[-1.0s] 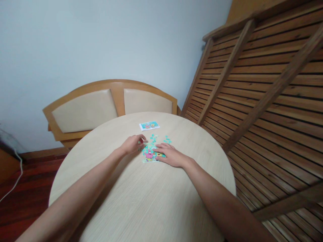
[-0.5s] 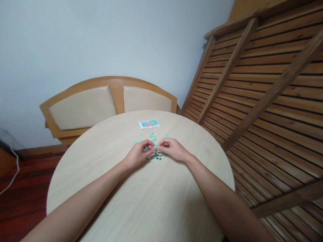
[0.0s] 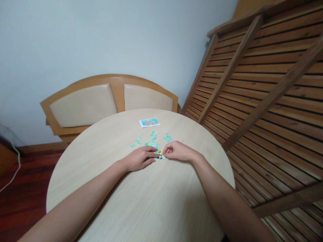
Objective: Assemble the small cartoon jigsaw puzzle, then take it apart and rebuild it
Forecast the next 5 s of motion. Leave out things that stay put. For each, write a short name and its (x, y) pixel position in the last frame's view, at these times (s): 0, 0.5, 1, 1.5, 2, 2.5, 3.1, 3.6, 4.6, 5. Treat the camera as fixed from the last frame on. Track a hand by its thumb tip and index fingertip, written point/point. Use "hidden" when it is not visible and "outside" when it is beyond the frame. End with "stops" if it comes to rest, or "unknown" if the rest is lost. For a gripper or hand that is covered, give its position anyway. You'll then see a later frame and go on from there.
partly assembled cartoon jigsaw puzzle: (157, 153) (157, 153) (157, 153) (156, 154) (155, 158) (154, 159) (155, 160) (155, 160) stops
turquoise jigsaw piece: hidden hidden hidden hidden hidden (144, 146) (144, 148) (145, 150) (150, 152) (155, 152)
left hand: (155, 160)/(161, 158) (155, 161)/(161, 159) (154, 157)/(159, 154) (144, 145)/(144, 142) (149, 144)/(149, 145) (144, 147)/(145, 147) (142, 148)/(144, 148) (141, 150)/(146, 149) (149, 153)/(151, 154) (154, 155)/(153, 152)
right hand: (167, 157)/(163, 156) (167, 158)/(164, 158) (165, 158)/(162, 159) (162, 159)/(158, 155) (162, 162)/(158, 159) (163, 163)/(159, 160) (163, 163)/(159, 159) (162, 162)/(157, 156) (159, 157)/(156, 152) (155, 153)/(155, 152)

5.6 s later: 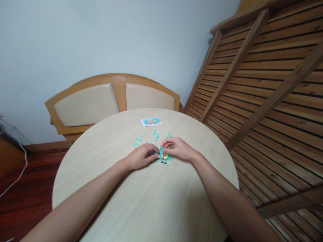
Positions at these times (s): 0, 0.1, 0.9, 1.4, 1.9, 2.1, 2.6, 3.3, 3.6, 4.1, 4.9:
turquoise jigsaw piece: (161, 149) (160, 149) (156, 149) (151, 148) (148, 151) (148, 151) (148, 153) (151, 158) (152, 159) (150, 158) (149, 159)
left hand: (158, 157)/(160, 154) (158, 153)/(158, 154) (155, 149)/(153, 150) (150, 145)/(152, 148) (148, 147)/(150, 150) (147, 150)/(148, 150) (147, 154)/(147, 154) (151, 158)/(149, 160) (152, 158)/(150, 160) (150, 157)/(148, 160) (148, 157)/(147, 159)
right hand: (161, 152)/(161, 149) (160, 153)/(162, 150) (158, 153)/(157, 154) (161, 164)/(156, 153) (162, 167)/(157, 154) (162, 166)/(157, 154) (163, 163)/(158, 152) stops

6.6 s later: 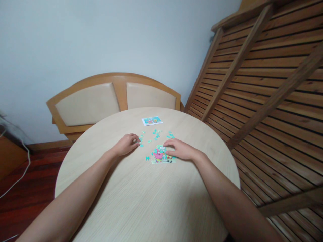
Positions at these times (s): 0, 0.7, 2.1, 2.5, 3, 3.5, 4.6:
left hand: (140, 144)/(140, 143) (139, 144)/(140, 143) (156, 164)/(161, 155) (155, 161)/(160, 152) (154, 159)/(159, 151) (153, 160)/(159, 151) (150, 154)/(156, 150)
right hand: (166, 153)/(162, 148) (176, 143)/(173, 140) (176, 142)/(170, 140) (173, 144)/(172, 142) stops

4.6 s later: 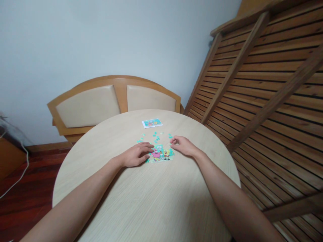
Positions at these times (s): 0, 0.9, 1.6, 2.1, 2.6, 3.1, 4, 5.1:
turquoise jigsaw piece: (171, 141) (161, 149) (174, 153) (174, 154) (174, 153) (180, 148) stops
left hand: (150, 157)/(156, 153) (152, 162)/(159, 154) (153, 164)/(161, 157) (153, 164)/(160, 156) (153, 164)/(160, 156) (153, 164)/(161, 158) (154, 164)/(161, 158) (152, 163)/(158, 157)
right hand: (171, 146)/(170, 144) (163, 154)/(160, 154) (179, 158)/(174, 157) (179, 157)/(173, 156) (178, 158)/(173, 155) (181, 143)/(178, 141) (173, 147)/(172, 146) (178, 151)/(175, 149)

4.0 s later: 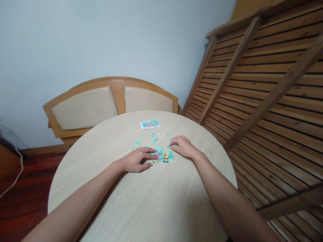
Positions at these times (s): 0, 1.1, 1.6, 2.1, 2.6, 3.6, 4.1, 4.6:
turquoise jigsaw piece: hidden hidden hidden hidden hidden (171, 148) (158, 150) (155, 150)
left hand: (152, 166)/(159, 159) (150, 164)/(156, 158) (150, 165)/(157, 159) (150, 164)/(157, 159) (149, 164)/(157, 159) (151, 165)/(158, 159) (157, 154)/(158, 153) (155, 150)/(155, 151)
right hand: (171, 148)/(170, 147) (176, 152)/(173, 149) (176, 151)/(172, 150) (177, 152)/(172, 150) (175, 153)/(173, 151) (171, 149)/(169, 149) (159, 150)/(160, 150) (154, 155)/(157, 154)

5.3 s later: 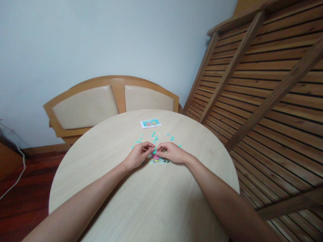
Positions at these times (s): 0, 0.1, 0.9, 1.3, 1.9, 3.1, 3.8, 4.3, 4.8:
turquoise jigsaw piece: (155, 152) (155, 152) (151, 156) (147, 154) (143, 155) (143, 155) hidden hidden hidden
light green jigsaw piece: hidden hidden hidden hidden (137, 146) (139, 146) (152, 157) stops
left hand: (156, 149)/(156, 150) (156, 150)/(156, 151) (150, 155)/(153, 158) (147, 154)/(150, 156) (135, 149)/(137, 146) (137, 148)/(138, 147) (152, 159)/(154, 157) stops
right hand: (154, 155)/(156, 155) (155, 153)/(156, 155) (157, 159)/(156, 153) (158, 161)/(157, 154) (179, 147)/(176, 144) (157, 164)/(152, 156) (160, 162)/(156, 154) stops

